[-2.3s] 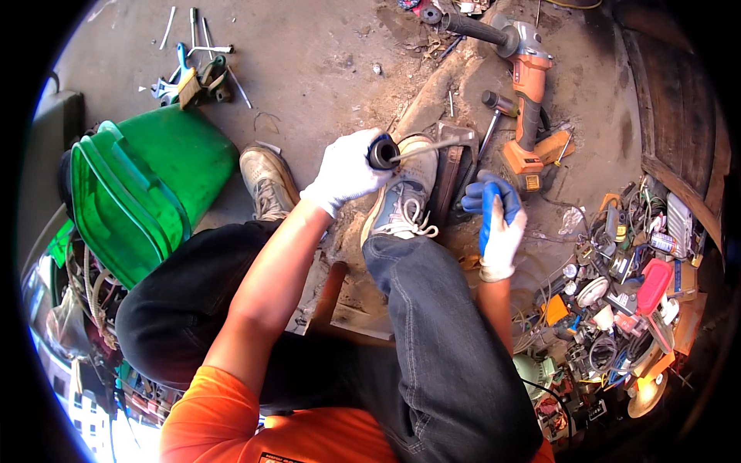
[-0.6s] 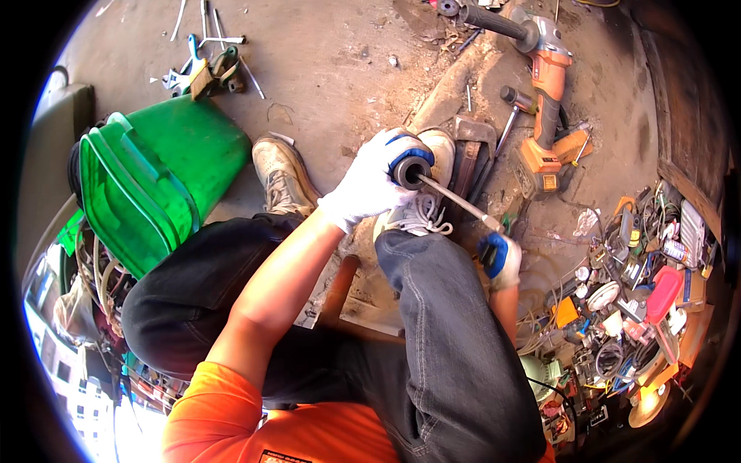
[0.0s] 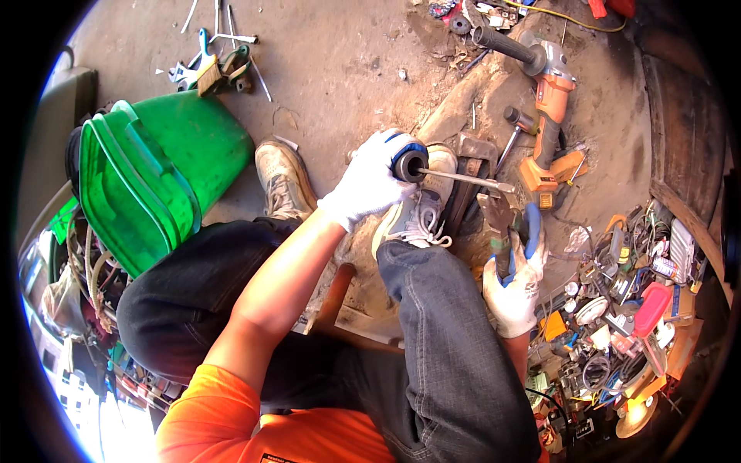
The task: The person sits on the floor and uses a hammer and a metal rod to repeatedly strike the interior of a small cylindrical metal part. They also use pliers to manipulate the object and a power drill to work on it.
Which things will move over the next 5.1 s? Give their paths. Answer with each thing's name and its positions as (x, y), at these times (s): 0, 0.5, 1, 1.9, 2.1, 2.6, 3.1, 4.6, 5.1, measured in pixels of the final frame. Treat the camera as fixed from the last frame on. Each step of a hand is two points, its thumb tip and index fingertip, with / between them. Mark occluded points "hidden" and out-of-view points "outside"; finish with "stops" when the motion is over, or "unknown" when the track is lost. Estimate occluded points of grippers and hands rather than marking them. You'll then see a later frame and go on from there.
cylindrical metal part with protruding rod: (410, 166) (398, 142) (394, 130) (410, 103) (417, 94) (374, 203) (213, 274) (410, 205) (292, 219)
green-handled pliers: (502, 231) (500, 191) (507, 178) (527, 178) (569, 201) (584, 246) (351, 300) (291, 248) (224, 192)
wooden-handled hammer: (465, 185) (465, 185) (465, 185) (465, 185) (465, 185) (465, 185) hidden (462, 161) (513, 143)
left hand: (412, 180)/(417, 152) (403, 162)/(404, 135) (404, 154)/(404, 127) (435, 138)/(425, 106) (448, 129)/(433, 94) (421, 204)/(323, 95) (430, 356)/(506, 314) (270, 352)/(332, 359) (237, 265)/(298, 304)
right hand: (494, 264)/(506, 224) (494, 238)/(508, 187) (506, 238)/(519, 192) (552, 266)/(571, 222) (572, 298)/(597, 246) (552, 328)/(598, 287) (356, 372)/(390, 361) (455, 192)/(465, 190) (506, 166)/(523, 170)

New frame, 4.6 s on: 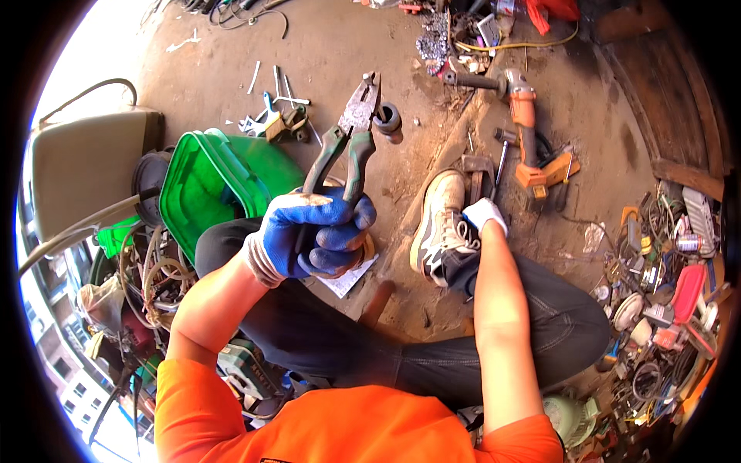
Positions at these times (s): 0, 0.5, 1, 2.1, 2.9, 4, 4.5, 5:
cylindrical metal part with protruding rod: (389, 120) (351, 137) (362, 111) (359, 129) (360, 139) (343, 149) (348, 153) (341, 168)
green-handled pliers: (351, 139) (332, 123) (335, 115) (303, 131) (311, 141) (312, 140) (306, 142) (322, 150)
wooden-handled hammer: (476, 188) (506, 157) (436, 180) (441, 168) (466, 170) (462, 187) (471, 200) (497, 195)
left hand: (331, 204)/(364, 221) (322, 167)/(349, 187) (313, 163)/(332, 180) (280, 183)/(306, 206) (288, 196)/(319, 216) (289, 190)/(321, 216) (281, 202)/(317, 223) (297, 201)/(336, 220)
right hand: (472, 211)/(481, 211) (501, 173)/(519, 176) (426, 181)/(426, 181) (435, 184)/(430, 171) (459, 173)/(455, 165) (458, 176)/(454, 181) (466, 184)/(464, 192) (486, 183)/(492, 184)

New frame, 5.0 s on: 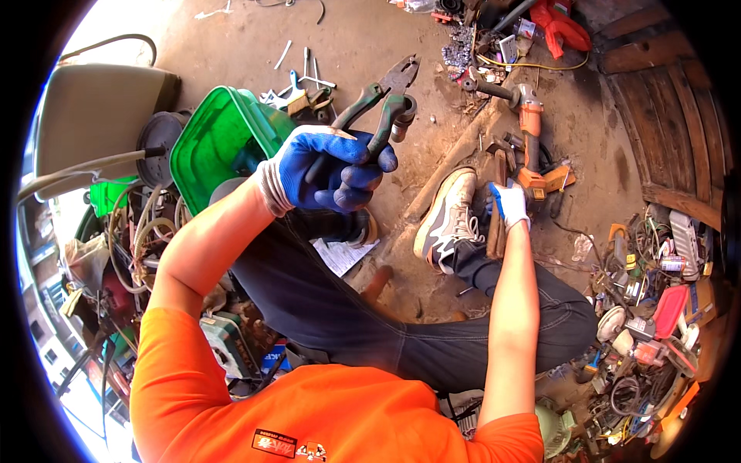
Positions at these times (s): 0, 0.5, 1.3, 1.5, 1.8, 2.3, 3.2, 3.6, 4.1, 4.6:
cylindrical metal part with protruding rod: (403, 118) (423, 137) (468, 171) (492, 162) (548, 171) (470, 179) (408, 164) (411, 168) (421, 166) (422, 166)
green-handled pliers: (379, 106) (420, 207) (435, 277) (417, 258) (406, 158) (383, 159) stops
wooden-handled hammer: (499, 194) hidden hidden hidden (508, 170) stops
left hand: (355, 141)/(389, 162) (372, 270)/(393, 265) (363, 301)/(389, 292) (352, 289)/(378, 282) (407, 186)/(403, 191) (464, 190)/(484, 149) (422, 159)/(417, 150) (424, 163)/(417, 155) (433, 167)/(424, 162) (429, 165)/(424, 163)
right hand: (490, 182)/(495, 185) (490, 148)/(466, 168) (470, 141)/(441, 156) (502, 132)/(487, 143) (553, 147)/(539, 152) (467, 153)/(454, 166) (408, 181)/(409, 141) (411, 180)/(406, 145) (415, 175)/(416, 145) (414, 174)/(416, 144)

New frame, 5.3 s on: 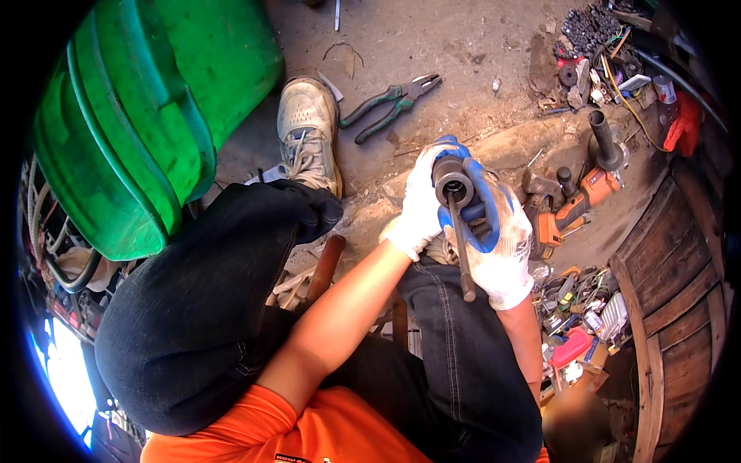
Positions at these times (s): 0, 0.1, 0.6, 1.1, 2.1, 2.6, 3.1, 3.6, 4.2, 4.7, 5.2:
cylindrical metal part with protruding rod: (453, 184) (452, 185) (453, 185) (454, 186) (450, 192) (468, 153) (451, 101) (432, 23) stops
wooden-handled hammer: (537, 199) (537, 199) (537, 199) (537, 199) (537, 199) (537, 199) (524, 210) (520, 215) (519, 78) (519, 64) (516, 77)
left hand: (468, 185)/(457, 152) (474, 195)/(458, 153) (462, 178)/(460, 152) (464, 178)/(461, 155) (471, 188)/(463, 153) (477, 179)/(456, 145) (458, 122)/(435, 86) (442, 40)/(440, 1) (443, 41)/(439, 1) (443, 45)/(448, 9) (450, 45)/(456, 9)
right hand: (448, 224)/(475, 164) (449, 226)/(474, 166) (448, 228)/(476, 167) (449, 229)/(477, 166) (447, 234)/(473, 168) (477, 172)/(497, 144) (508, 208)/(534, 212) (511, 214)/(534, 211) (502, 63)/(522, 56) (503, 61)/(520, 58) (505, 68)/(522, 66)

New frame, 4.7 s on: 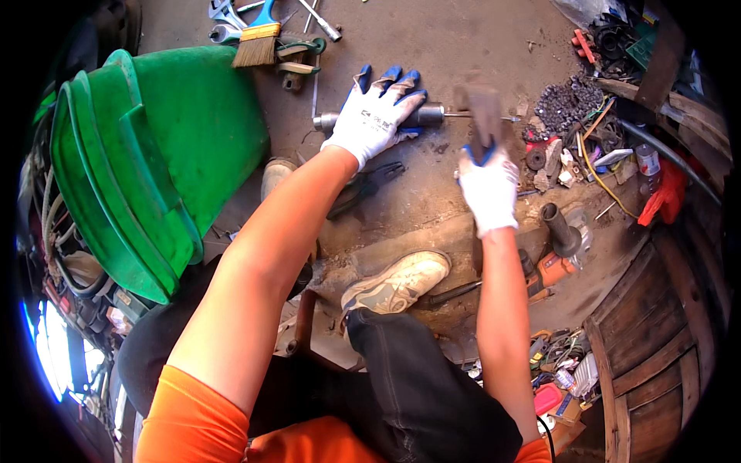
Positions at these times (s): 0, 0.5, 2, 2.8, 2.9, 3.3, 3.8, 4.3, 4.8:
cylindrical metal part with protruding rod: (399, 117) (402, 114) (411, 94) (424, 122) (445, 152) (459, 252) (448, 269) (443, 269) (453, 264)
wooden-handled hammer: (484, 150) (483, 162) (526, 163) (464, 286) (463, 282) (482, 308) stops
left hand: (412, 130)/(421, 94) (418, 131)/(428, 93) (429, 113)/(433, 70) (422, 131)/(435, 102) (439, 167)/(454, 141) (477, 255)/(482, 240) (461, 263)/(463, 244) (457, 257)/(457, 244) (456, 270)/(465, 255)
right hand: (465, 151)/(485, 144) (469, 155)/(490, 150) (509, 155)/(521, 138) (455, 279)/(453, 277) (453, 277)/(451, 277) (458, 351)/(506, 306) (445, 341)/(471, 325) (434, 349)/(458, 335) (535, 318)/(538, 306)

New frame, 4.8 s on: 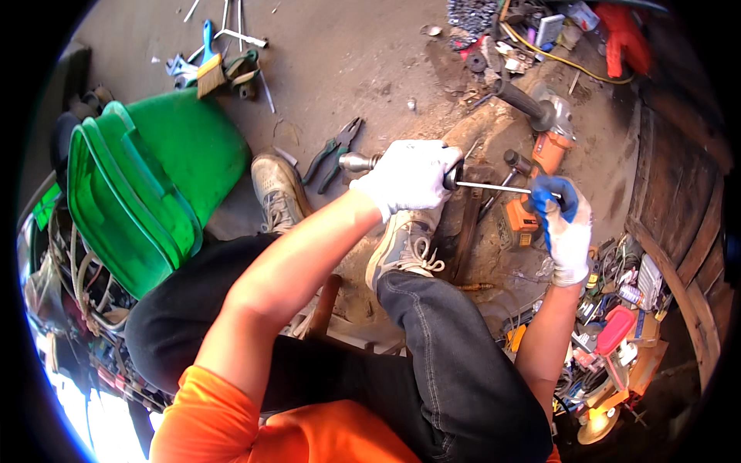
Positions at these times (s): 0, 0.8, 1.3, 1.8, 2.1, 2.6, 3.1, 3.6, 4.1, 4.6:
cylindrical metal part with protruding rod: (431, 174) (390, 162) (398, 175) (398, 182) (393, 137) (337, 71) (332, 66) (341, 110) (331, 117) (328, 126)
green-handled pliers: (333, 152) (333, 152) (333, 152) (333, 152) (333, 152) (333, 152) (357, 158) (447, 145) (429, 120) (414, 131)
left hand: (443, 184)/(445, 167) (392, 180)/(395, 162) (395, 190)/(398, 172) (394, 201)/(397, 182) (400, 168)/(401, 141) (359, 93)/(356, 79) (349, 88)/(341, 75) (350, 129)/(342, 115) (347, 129)/(327, 117) (340, 135)/(323, 125)
right hand: (537, 189)/(538, 180) (453, 199)/(467, 191) (456, 209)/(470, 198) (455, 216)/(476, 203) (542, 205)/(533, 185) (335, 172)/(350, 174) (357, 163)/(352, 165) (433, 183)/(432, 167) (423, 152)/(427, 142) (413, 162)/(415, 158)

